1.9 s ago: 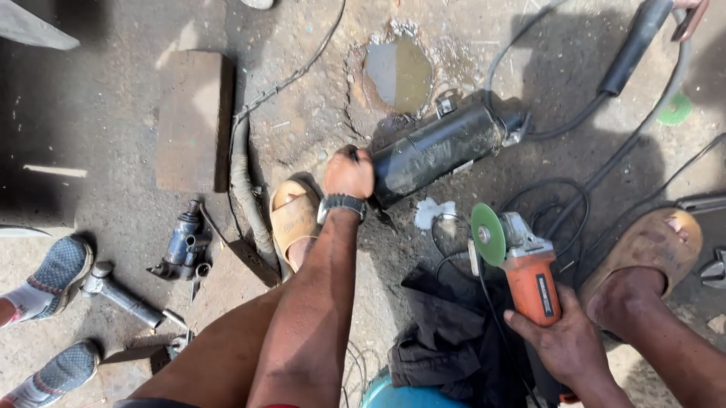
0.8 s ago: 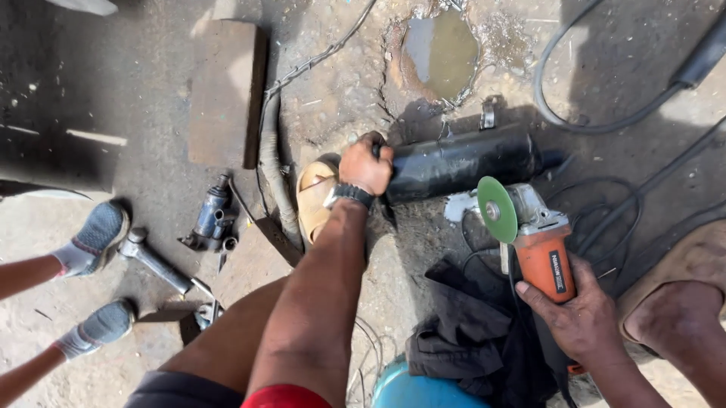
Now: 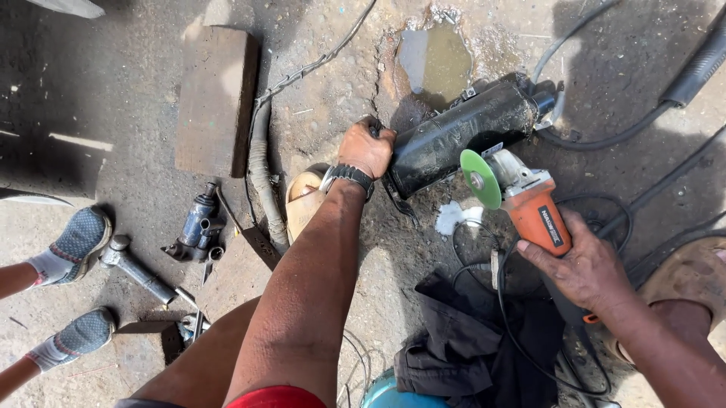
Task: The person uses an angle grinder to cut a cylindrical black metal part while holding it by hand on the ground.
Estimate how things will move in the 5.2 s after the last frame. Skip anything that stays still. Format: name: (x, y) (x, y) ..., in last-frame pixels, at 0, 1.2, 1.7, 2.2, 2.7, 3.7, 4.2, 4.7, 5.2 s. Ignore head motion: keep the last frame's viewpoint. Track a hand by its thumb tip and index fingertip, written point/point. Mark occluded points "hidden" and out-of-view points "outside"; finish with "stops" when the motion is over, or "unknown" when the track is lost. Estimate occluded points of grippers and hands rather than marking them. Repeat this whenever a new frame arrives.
orange angle grinder with green disc: (535, 215) (525, 207) (526, 200) (525, 192) (522, 182) (522, 188) (523, 204) (522, 207) (521, 210)
left hand: (387, 131)/(376, 124) (382, 128)/(379, 136) (382, 127)/(379, 135) (382, 129)/(381, 133) (382, 128)/(382, 135) (382, 124)/(381, 128) (380, 121)/(378, 127) (379, 118)/(376, 130) (375, 113)/(372, 126)
right hand: (525, 247)/(548, 209) (514, 239)/(540, 196) (514, 232)/(541, 187) (512, 222)/(538, 180) (506, 213)/(534, 173) (507, 216)/(531, 190) (510, 235)/(540, 195) (507, 237)/(541, 195) (508, 243)/(539, 199)

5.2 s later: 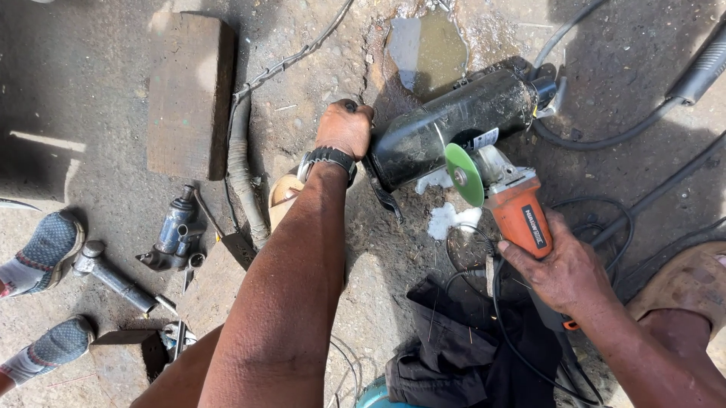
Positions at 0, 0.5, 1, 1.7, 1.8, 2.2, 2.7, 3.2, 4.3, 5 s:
orange angle grinder with green disc: (520, 216) (519, 207) (517, 192) (517, 209) (515, 214) (514, 194) (515, 200) (515, 200) (516, 195) (511, 181)
left hand: (363, 110)/(360, 124) (365, 108)/(361, 122) (364, 111)/(360, 123) (351, 126)/(358, 115) stops
right hand: (506, 253)/(538, 204) (504, 239)/(535, 196) (501, 229)/(536, 181) (499, 241)/(535, 196) (500, 249)/(537, 203) (498, 228)/(529, 184) (498, 233)/(530, 194) (499, 233)/(530, 191) (498, 228)/(529, 186) (494, 218)/(529, 171)

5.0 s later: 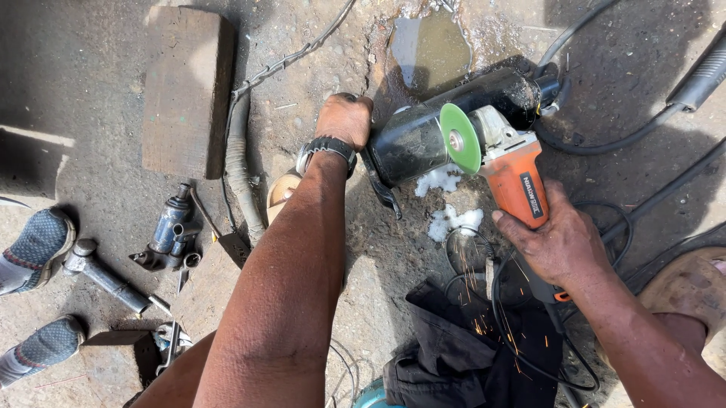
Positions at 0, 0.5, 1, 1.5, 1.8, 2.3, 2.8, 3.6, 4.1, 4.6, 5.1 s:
orange angle grinder with green disc: (516, 185) (517, 189) (517, 190) (520, 206) (515, 194) (518, 211) (517, 214) (514, 195) (514, 194) (515, 204) (516, 204)
left hand: (353, 126)/(358, 115) (352, 127)/(357, 112) (353, 125)/(359, 113) (356, 122)/(359, 114) (350, 127)/(358, 113) (351, 122)/(357, 110) (348, 123)/(355, 110) (353, 119)/(356, 115) (362, 101)/(358, 111) (352, 121)/(356, 111) (345, 124)/(355, 109)
right hand: (499, 222)/(533, 174) (501, 225)/(533, 181) (499, 225)/(529, 185) (503, 238)/(529, 204) (497, 228)/(526, 191) (502, 240)/(532, 204) (500, 244)/(534, 204) (499, 231)/(527, 189) (496, 228)/(526, 187) (498, 236)/(527, 201) (498, 238)/(528, 196)

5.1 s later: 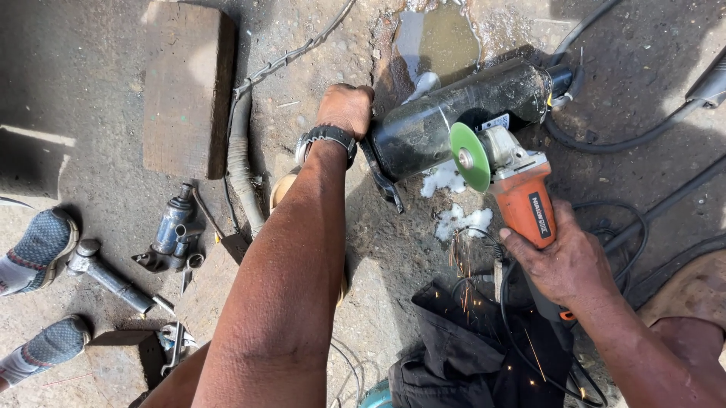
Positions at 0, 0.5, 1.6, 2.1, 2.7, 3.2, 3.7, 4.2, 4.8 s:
black cylindrical metal canister: (458, 118) (459, 116) (456, 115) (453, 112) (456, 114) (455, 113) (457, 114) (458, 114) (469, 135)
orange angle grinder with green disc: (524, 205) (526, 214) (522, 209) (519, 198) (521, 209) (521, 215) (519, 199) (521, 208) (541, 209)
left hand: (347, 122)/(358, 107) (360, 112)/(361, 110) (347, 115)/(358, 103) (343, 110)/(357, 99) (346, 112)/(359, 103) (351, 108)/(361, 98) (358, 105)/(360, 105) (352, 111)/(360, 101) (381, 118)/(375, 135)
right hand: (506, 240)/(537, 197) (508, 248)/(542, 203) (504, 244)/(534, 203) (500, 231)/(534, 190) (502, 240)/(534, 205) (503, 247)/(537, 205) (500, 232)/(531, 192) (502, 240)/(535, 202) (524, 242)/(556, 202)

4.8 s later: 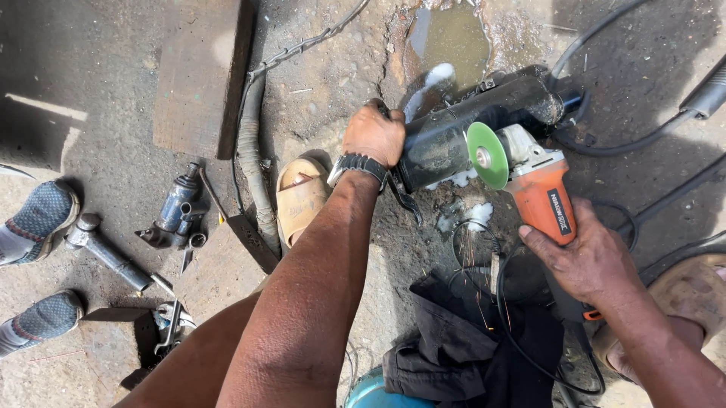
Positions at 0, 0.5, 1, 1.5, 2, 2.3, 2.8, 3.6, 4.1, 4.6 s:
left hand: (393, 108)/(385, 125) (397, 115)/(385, 120) (400, 123)/(386, 120) (401, 124)/(388, 120) stops
right hand: (526, 232)/(557, 196) (526, 225)/(554, 201) (529, 237)/(559, 207) (526, 234)/(557, 202) (525, 229)/(554, 205) (527, 236)/(558, 212) (532, 250)/(567, 207) (525, 227)/(558, 192) (526, 225)/(560, 198) (528, 233)/(565, 202)

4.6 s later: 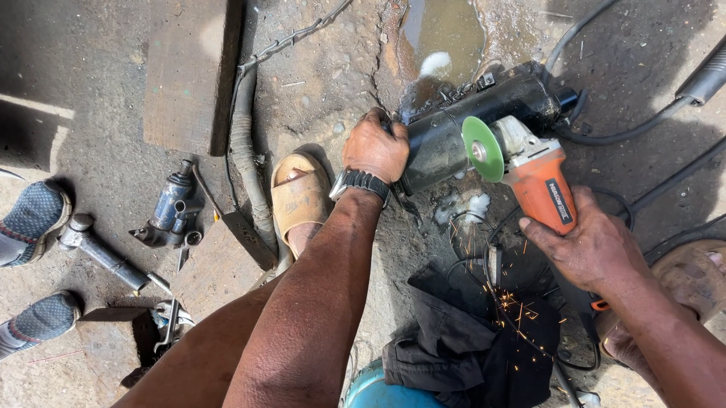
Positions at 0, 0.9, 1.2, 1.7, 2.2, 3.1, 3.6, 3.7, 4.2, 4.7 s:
left hand: (397, 121)/(387, 119) (397, 123)/(388, 125) (400, 126)/(389, 126) (401, 131)/(389, 128) (402, 131)/(389, 131) (404, 139)/(393, 135) (404, 140)/(393, 135) (406, 141)/(394, 136) (405, 142)/(393, 138) (407, 147)/(395, 142)

